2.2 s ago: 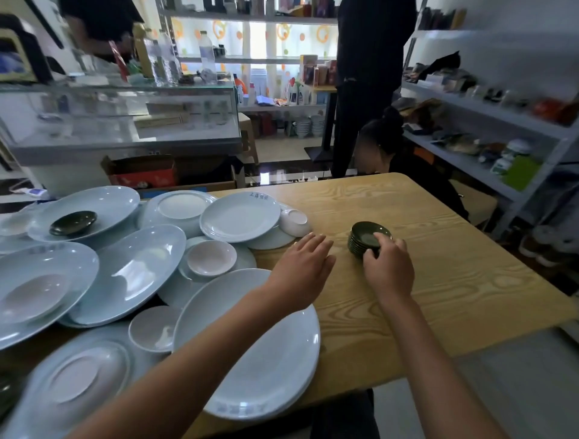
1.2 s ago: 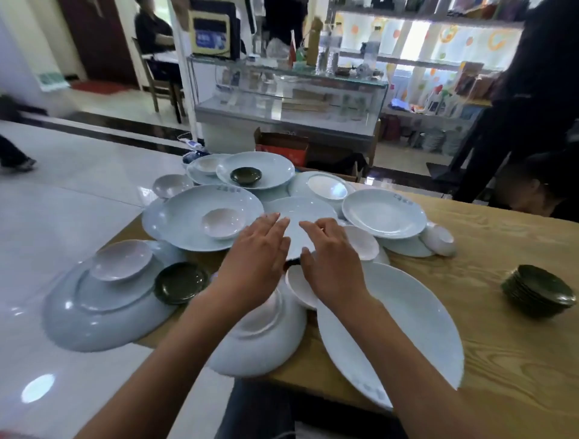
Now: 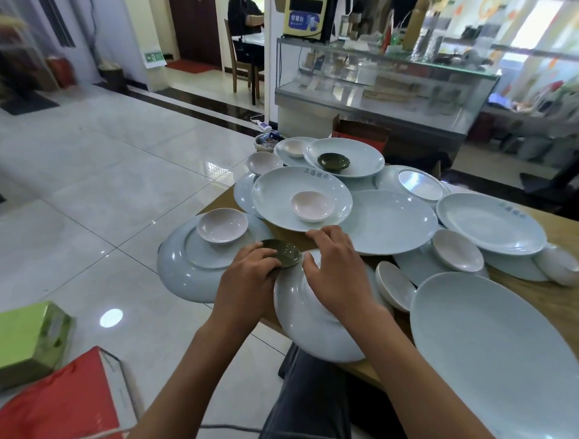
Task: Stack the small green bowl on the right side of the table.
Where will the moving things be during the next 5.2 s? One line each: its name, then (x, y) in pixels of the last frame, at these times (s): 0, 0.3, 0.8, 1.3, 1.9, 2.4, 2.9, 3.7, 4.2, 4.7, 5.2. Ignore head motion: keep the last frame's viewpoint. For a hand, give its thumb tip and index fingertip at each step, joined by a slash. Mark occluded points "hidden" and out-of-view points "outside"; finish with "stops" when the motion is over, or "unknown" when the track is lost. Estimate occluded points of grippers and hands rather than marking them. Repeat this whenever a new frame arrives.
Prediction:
small green bowl: (280, 253) (295, 242) (382, 222) (521, 250) outside outside stops
small green bowl: (333, 162) (333, 162) (333, 162) (333, 162) (333, 162) (333, 162) (333, 162) (343, 164) (326, 157) (344, 162) (425, 168)
left hand: (276, 271)/(281, 269) (291, 265)/(295, 256) (379, 245)/(392, 231) (516, 266)/(547, 238) outside outside (514, 249)/(526, 214) (353, 167)/(355, 154) (343, 169)/(346, 169) (345, 157)/(344, 158) (427, 175)/(430, 165)
right hand: (307, 253)/(308, 232) (325, 253)/(321, 228) (402, 245)/(410, 213) (544, 275)/(545, 264) outside outside (551, 261)/outside (377, 194)/(381, 165) (369, 188)/(373, 164) (382, 188)/(390, 167) (446, 197)/(461, 166)

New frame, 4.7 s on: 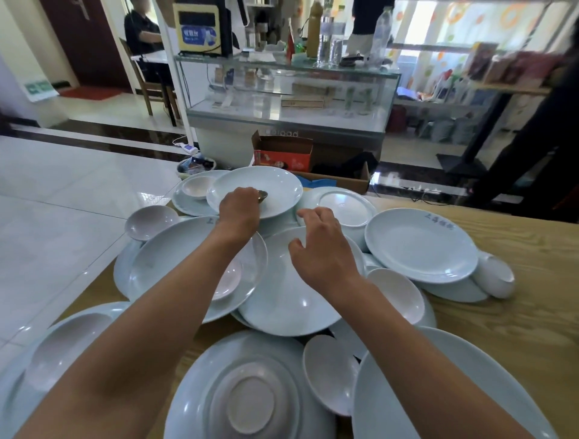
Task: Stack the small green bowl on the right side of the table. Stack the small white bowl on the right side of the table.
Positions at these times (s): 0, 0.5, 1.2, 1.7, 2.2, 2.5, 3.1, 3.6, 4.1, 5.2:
small green bowl: (258, 196) (337, 203) (528, 274) outside outside outside stops
small white bowl: (396, 296) (396, 296) (396, 296) (396, 296) (396, 296) (396, 296) (414, 309) (410, 298) (455, 302) outside
left hand: (252, 197)/(253, 196) (340, 220)/(341, 205) (573, 321)/outside outside outside outside (404, 325)/(430, 317) (397, 315)/(394, 320) (444, 319)/(450, 311) outside
right hand: (295, 237)/(300, 207) (366, 246)/(375, 203) outside outside outside outside (504, 327)/(508, 287) (486, 340)/(487, 306) (503, 346)/(505, 313) outside

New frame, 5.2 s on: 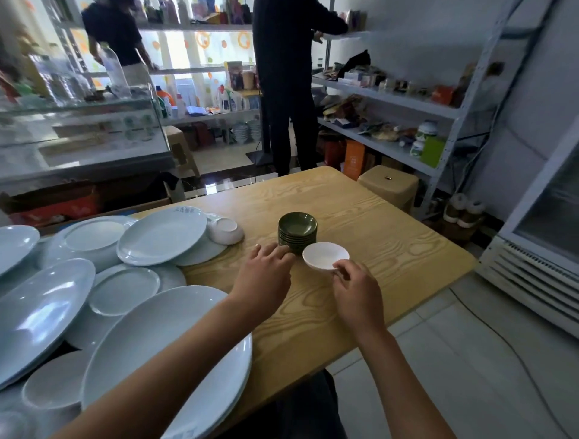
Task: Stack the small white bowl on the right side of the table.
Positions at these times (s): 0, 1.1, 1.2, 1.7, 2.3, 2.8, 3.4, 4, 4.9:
small white bowl: (325, 256) (335, 263) (335, 263) (335, 263) (335, 263) (335, 263) (335, 263) (335, 263) hidden
small white bowl: (225, 231) (225, 231) (225, 231) (225, 231) (227, 227) (237, 229) (227, 240) (270, 247) (333, 261)
left hand: (290, 271)/(296, 252) (237, 271)/(239, 245) (232, 268)/(233, 245) (233, 246)/(236, 223) (232, 236)/(235, 223) (242, 233)/(242, 217) (208, 233)/(209, 228) (248, 232)/(255, 239) (300, 269)/(298, 241)
right hand: (334, 272)/(334, 261) (271, 274)/(263, 254) (262, 268)/(256, 250) (252, 263)/(251, 246) (257, 262)/(256, 257) (259, 263)/(255, 257) (242, 267)/(254, 233) (273, 273)/(275, 254) (334, 281)/(335, 264)

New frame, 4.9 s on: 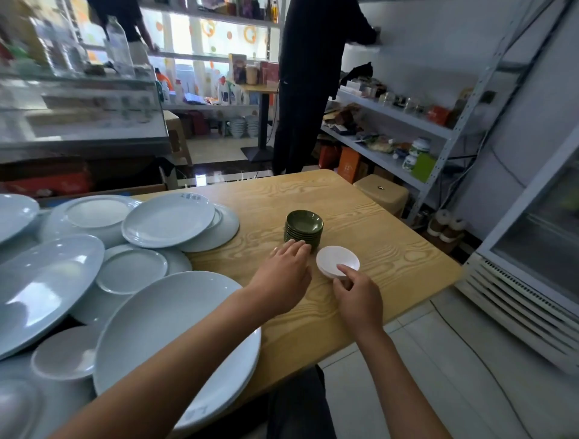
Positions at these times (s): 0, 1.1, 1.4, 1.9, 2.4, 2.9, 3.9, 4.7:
small white bowl: (66, 353) (66, 353) (64, 355) (25, 358) (57, 299) (232, 244) (339, 258) (332, 258)
left hand: (311, 263)/(309, 237) (61, 380)/(73, 338) (55, 388)/(65, 383) outside/(4, 391) (34, 341)/(52, 321) (212, 272)/(227, 237) (308, 277)/(312, 235) (119, 261)/(108, 218)
right hand: (338, 279)/(339, 262) (110, 310)/(97, 282) (96, 323)/(80, 293) (83, 330)/(67, 306) (91, 315)/(81, 282) (245, 267)/(245, 249) (349, 283)/(351, 263) (187, 266)/(177, 230)

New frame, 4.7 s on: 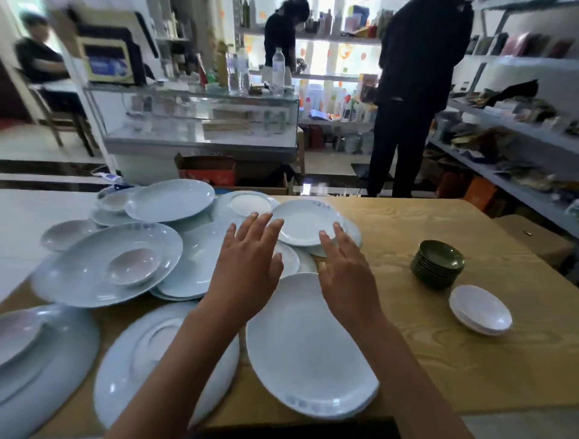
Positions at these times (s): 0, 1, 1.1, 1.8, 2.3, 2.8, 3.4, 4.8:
small white bowl: (133, 267) (128, 262) (126, 261) (216, 242) (369, 262) (511, 313) (496, 304) hidden
left hand: (284, 251)/(283, 214) (132, 285)/(138, 282) (135, 283)/(140, 287) (215, 261)/(221, 244) (348, 276)/(362, 263) (410, 311)/(418, 287) (392, 314)/(397, 291) (193, 357)/(154, 311)
right hand: (324, 269)/(323, 234) (195, 275)/(188, 238) (195, 275)/(187, 241) (226, 265)/(240, 224) (367, 282)/(373, 270) (504, 330)/(515, 324) (474, 330)/(480, 309) (213, 347)/(217, 310)

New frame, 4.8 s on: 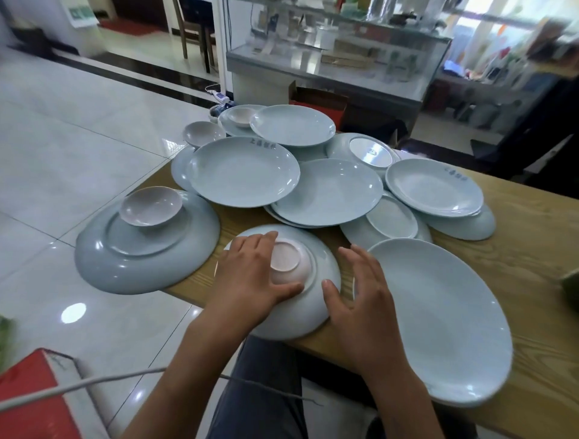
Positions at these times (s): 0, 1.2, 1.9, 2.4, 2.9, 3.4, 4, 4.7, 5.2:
small white bowl: (286, 262) (514, 270) outside outside stops
small white bowl: (150, 206) (150, 206) (150, 206) (150, 206) (150, 206) (150, 206) (156, 208) (240, 193) (409, 223)
left hand: (305, 283)/(276, 227) (552, 278)/(509, 257) outside outside (427, 228)/(435, 181) (232, 196)/(218, 159) (170, 228)/(158, 223) (247, 215)/(241, 204) (414, 258)/(419, 237)
right hand: (327, 282)/(338, 249) (498, 304)/(495, 288) outside outside (435, 247)/(452, 201) (268, 216)/(273, 168) (203, 228)/(202, 189) (266, 210)/(257, 184) (437, 251)/(432, 235)

